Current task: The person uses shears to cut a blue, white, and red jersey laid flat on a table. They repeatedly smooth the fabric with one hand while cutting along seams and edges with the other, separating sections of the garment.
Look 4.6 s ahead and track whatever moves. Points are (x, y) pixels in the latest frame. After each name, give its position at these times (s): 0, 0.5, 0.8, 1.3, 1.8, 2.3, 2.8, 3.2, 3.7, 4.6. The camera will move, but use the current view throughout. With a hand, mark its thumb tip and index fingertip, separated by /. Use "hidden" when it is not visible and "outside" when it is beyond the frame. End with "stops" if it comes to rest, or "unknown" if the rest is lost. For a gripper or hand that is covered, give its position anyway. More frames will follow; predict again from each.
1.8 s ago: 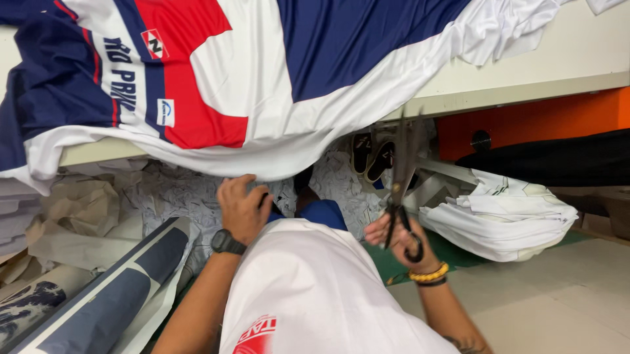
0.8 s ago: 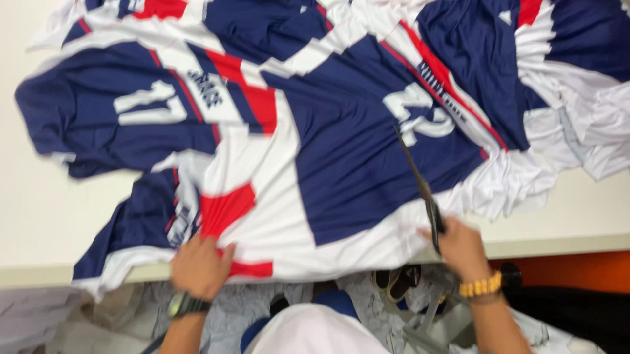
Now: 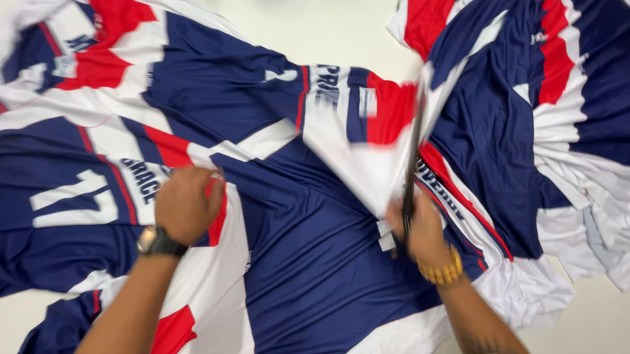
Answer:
black-handled shears: (411, 177) (377, 78) (353, 75) (373, 282) (410, 279) (443, 276) outside outside outside outside
blue, white and red jersey fabric: (285, 197) (294, 192) (291, 174) (268, 311) (254, 272) (300, 288) (327, 335) outside outside outside
left hand: (222, 181)/(217, 177) (221, 87)/(231, 52) (239, 85)/(237, 43) (212, 270)/(224, 253) (202, 221)/(201, 184) (173, 351)/(135, 327) outside outside outside outside
right hand: (389, 212)/(403, 204) (395, 119)/(408, 100) (389, 111)/(390, 97) (399, 318)/(387, 291) (402, 161)/(405, 142) (438, 324)/(460, 314) outside outside outside outside

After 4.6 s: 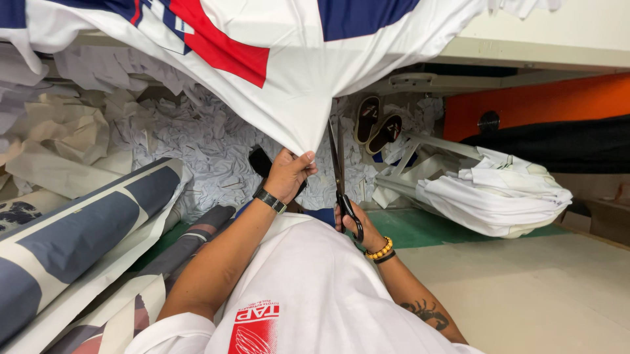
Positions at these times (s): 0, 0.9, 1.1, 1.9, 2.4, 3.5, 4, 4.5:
black-handled shears: (339, 182) (343, 123) (342, 106) (336, 106) (336, 108) (344, 78) (344, 75) (345, 61)
blue, white and red jersey fabric: (300, 49) (307, 33) (308, 30) (307, 32) (306, 27) outside stops
left hand: (311, 153)/(309, 147) (314, 154)/(313, 149) (316, 156)/(314, 149) (316, 158)/(312, 151) (317, 157)/(313, 151) (305, 25)/outside (305, 20)/outside outside
right hand: (346, 219)/(336, 212) (346, 164)/(341, 160) (345, 146)/(339, 144) (335, 144)/(335, 151) (330, 144)/(335, 154) (343, 110)/(346, 127) (339, 109)/(346, 125) (347, 93)/(346, 112)

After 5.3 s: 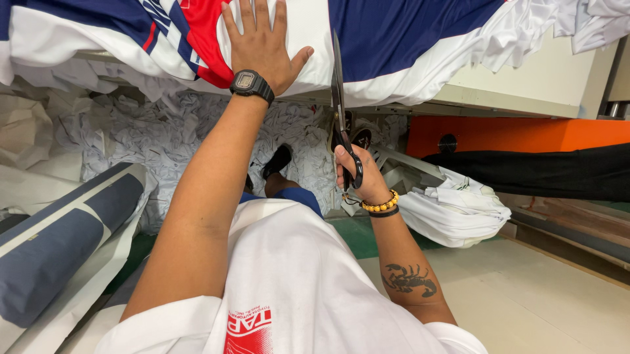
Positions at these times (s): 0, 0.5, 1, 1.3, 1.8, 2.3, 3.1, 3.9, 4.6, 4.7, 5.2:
black-handled shears: (341, 113) (342, 115) (338, 88) (337, 85) (340, 72) (336, 62) (334, 55) (331, 35) (338, 13) stops
blue, white and red jersey fabric: (320, 39) (320, 30) (317, 27) (315, 24) (315, 17) (313, 15) (312, 11) outside outside outside outside
left hand: (310, 47)/outside (310, 46)/outside (310, 46)/outside (310, 44)/outside (311, 48)/outside (312, 46)/outside (312, 48)/outside (315, 42)/outside outside stops
right hand: (338, 147)/(339, 166) (344, 144)/(338, 164) (340, 116)/(335, 140) (336, 116)/(337, 139) (346, 97)/(339, 124) (343, 84)/(337, 112) (340, 73)/(335, 104) (326, 58)/(332, 87) (343, 32)/(337, 70) (344, 31)/(337, 68) (336, 37)/(337, 69)

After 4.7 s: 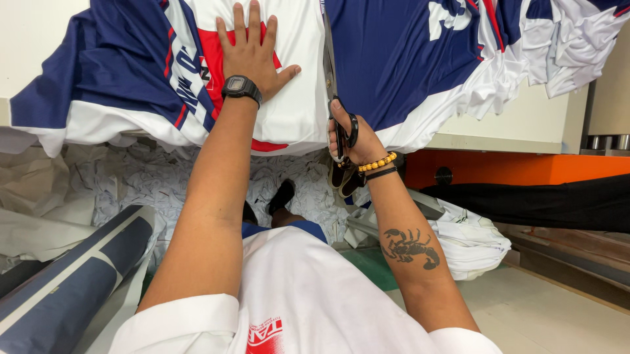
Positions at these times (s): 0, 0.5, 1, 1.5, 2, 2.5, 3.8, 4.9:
black-handled shears: (330, 84) (329, 84) (326, 61) (322, 56) (321, 38) (319, 28) (311, 13) outside
blue, white and red jersey fabric: (313, 64) (311, 57) (309, 52) (304, 37) (301, 29) (300, 25) (289, 0) outside
left hand: (297, 66)/(270, 12) (295, 67)/(268, 12) (295, 67)/(266, 11) (292, 63)/(262, 7) (293, 65)/(263, 11) (291, 68)/(261, 13) (284, 69)/(270, 19) outside
right hand: (336, 100)/(331, 128) (329, 104)/(331, 128) (332, 74)/(328, 106) (325, 76)/(327, 105) (326, 49)/(325, 82) (323, 40)/(321, 75) (314, 31)/(309, 64) outside/(314, 32)

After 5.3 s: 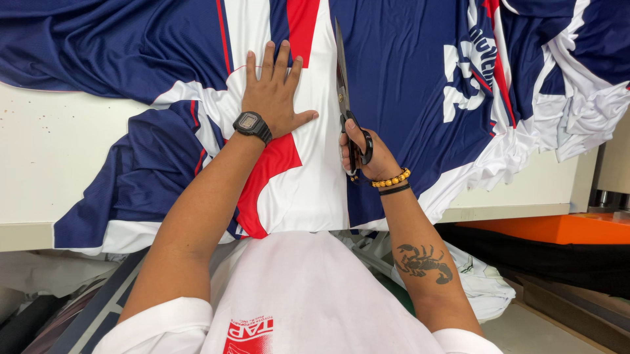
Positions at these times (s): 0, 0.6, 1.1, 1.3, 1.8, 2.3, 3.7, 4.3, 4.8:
black-handled shears: (344, 98) (339, 101) (338, 75) (337, 74) (335, 72) (335, 46) (333, 20) (331, 10) (329, 1)
blue, white and red jersey fabric: (327, 93) (322, 89) (321, 78) (321, 76) (318, 72) (316, 69) (315, 60) (315, 59) (313, 55)
left hand: (316, 115)/(297, 57) (315, 115)/(295, 57) (314, 113)/(294, 54) (315, 112)/(294, 53) (314, 112)/(294, 53) (315, 111)/(293, 51) (314, 110)/(292, 49) (312, 111)/(292, 50) (313, 107)/(293, 45)
right hand: (350, 120)/(343, 143) (339, 124)/(344, 147) (346, 93)/(339, 121) (344, 90)/(339, 119) (336, 91)/(337, 117) (341, 62)/(337, 95) (340, 31)/(336, 69) (336, 20)/(335, 58) (323, 17)/(329, 50)

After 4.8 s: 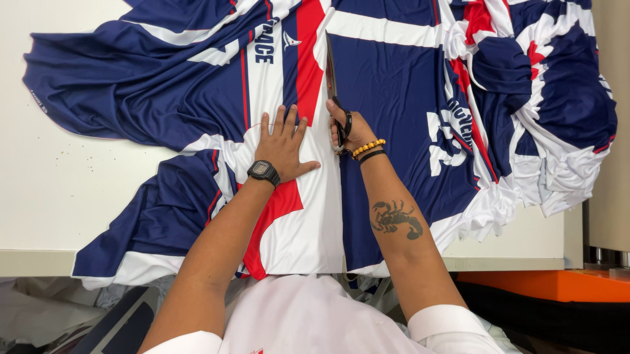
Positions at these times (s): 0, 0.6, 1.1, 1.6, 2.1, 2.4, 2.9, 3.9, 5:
black-handled shears: (333, 88) (400, 160) (423, 225) (428, 210) (433, 194) (381, 272) (367, 242) (359, 222) (355, 204)
blue, white and red jersey fabric: (320, 126) (339, 117) (356, 128) (346, 133) (357, 159) (350, 177) (345, 189) (341, 188) (341, 176)
left hand: (319, 165)/(303, 118) (314, 149)/(291, 104) (323, 224)/(297, 178) (258, 203)/(220, 167) (281, 144)/(247, 107) (328, 215)/(316, 167) stops
right hand: (328, 99)/(332, 122) (392, 179)/(410, 172) (420, 254)/(437, 241) (424, 237)/(441, 224) (419, 235)/(433, 226) (392, 314)/(383, 314) (372, 271)/(369, 280) (360, 250)/(361, 264) (355, 231)/(359, 247)

